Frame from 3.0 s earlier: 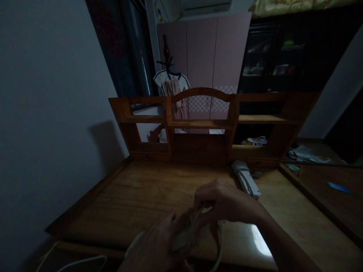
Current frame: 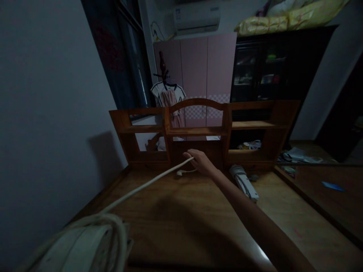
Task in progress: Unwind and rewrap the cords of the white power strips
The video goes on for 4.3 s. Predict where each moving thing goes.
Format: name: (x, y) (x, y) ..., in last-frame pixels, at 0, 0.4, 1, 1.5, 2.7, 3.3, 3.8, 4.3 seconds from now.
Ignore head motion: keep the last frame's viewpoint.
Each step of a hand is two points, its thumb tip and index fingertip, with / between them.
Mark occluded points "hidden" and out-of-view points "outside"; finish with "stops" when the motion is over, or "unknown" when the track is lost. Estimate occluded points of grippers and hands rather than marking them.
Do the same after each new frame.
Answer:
white power strip with cord: (71, 251) (163, 203) (196, 201) (189, 217) (179, 200) (170, 211) (178, 216) (183, 223)
right hand: (185, 156)/(189, 161) (211, 185)/(211, 186) (211, 191)/(198, 174) (204, 194)/(199, 194) (207, 198)/(201, 198) (203, 203)/(199, 206) (198, 210)/(198, 211) (198, 209)/(195, 207)

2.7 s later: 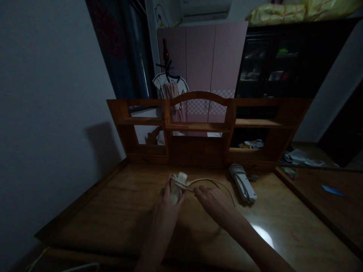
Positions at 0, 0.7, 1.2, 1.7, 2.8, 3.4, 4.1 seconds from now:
white power strip with cord: (175, 196) (165, 207) (173, 213) (177, 223) (193, 239) (167, 204) (161, 209)
left hand: (182, 190)/(170, 176) (179, 198)/(169, 180) (192, 213)/(185, 188) unknown
right hand: (204, 196)/(198, 196) (199, 202)/(195, 204) (194, 209)/(194, 211) (193, 209)/(191, 206) (198, 201)/(190, 198) (188, 193)/(183, 196) (188, 194)/(182, 189)

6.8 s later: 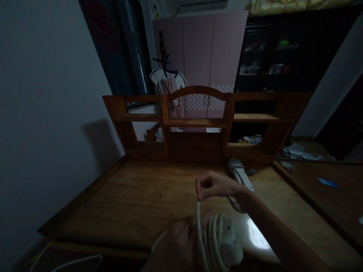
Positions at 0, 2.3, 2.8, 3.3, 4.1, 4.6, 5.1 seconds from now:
white power strip with cord: (199, 243) (207, 200) (208, 200) (207, 218) (205, 231) (201, 225) (193, 212)
left hand: (217, 257)/(215, 212) (205, 203)/(205, 178) (208, 196)/(211, 185) (200, 199)/(212, 202) (203, 200)/(221, 208) (198, 201)/(214, 210) (187, 196)/(205, 213)
right hand: (199, 202)/(202, 200) (204, 196)/(203, 181) (202, 208)/(208, 185) (203, 212)/(203, 195) (207, 206)/(206, 199) (203, 203)/(202, 199) (214, 210)/(213, 219)

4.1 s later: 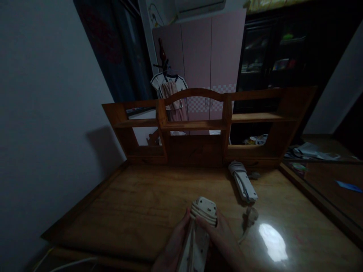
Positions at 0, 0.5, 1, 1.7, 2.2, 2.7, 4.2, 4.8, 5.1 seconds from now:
white power strip with cord: (197, 243) (194, 236) (187, 222) (194, 218) (199, 216) (196, 204) (213, 230) (219, 238) (219, 241)
left hand: (196, 209)/(216, 218) (192, 209)/(210, 219) (182, 204)/(200, 223) (188, 199)/(194, 204) (213, 228)/(197, 187) (208, 206)/(203, 178) (224, 235)/(229, 221) (226, 242)/(232, 219) (236, 256)/(223, 205)
right hand: (199, 216)/(201, 207) (196, 212)/(197, 206) (208, 219)/(208, 230) (235, 229)/(219, 224) (229, 235)/(215, 228) (216, 218)/(213, 220) (231, 263)/(221, 207) (229, 244)/(218, 216) (235, 223)/(224, 215)

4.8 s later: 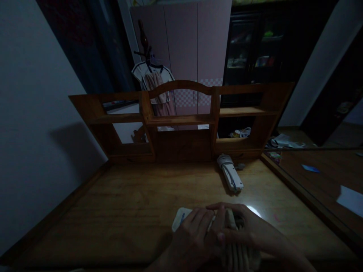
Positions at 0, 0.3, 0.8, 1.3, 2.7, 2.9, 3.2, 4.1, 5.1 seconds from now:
white power strip with cord: (211, 233) (211, 235) (197, 222) (203, 225) (193, 218) (195, 220) (197, 222) (207, 222) (209, 226)
left hand: (217, 234)/(223, 212) (226, 246)/(214, 200) (200, 202)/(204, 202) (194, 200)/(212, 205) (192, 197)/(204, 229) unknown
right hand: (220, 238)/(209, 211) (226, 216)/(215, 209) (226, 197)/(224, 176) (206, 215)/(205, 187) (240, 189)/(237, 175) (220, 199)/(214, 179) (206, 215)/(203, 192) (213, 200)/(215, 179) (206, 212)/(207, 189)

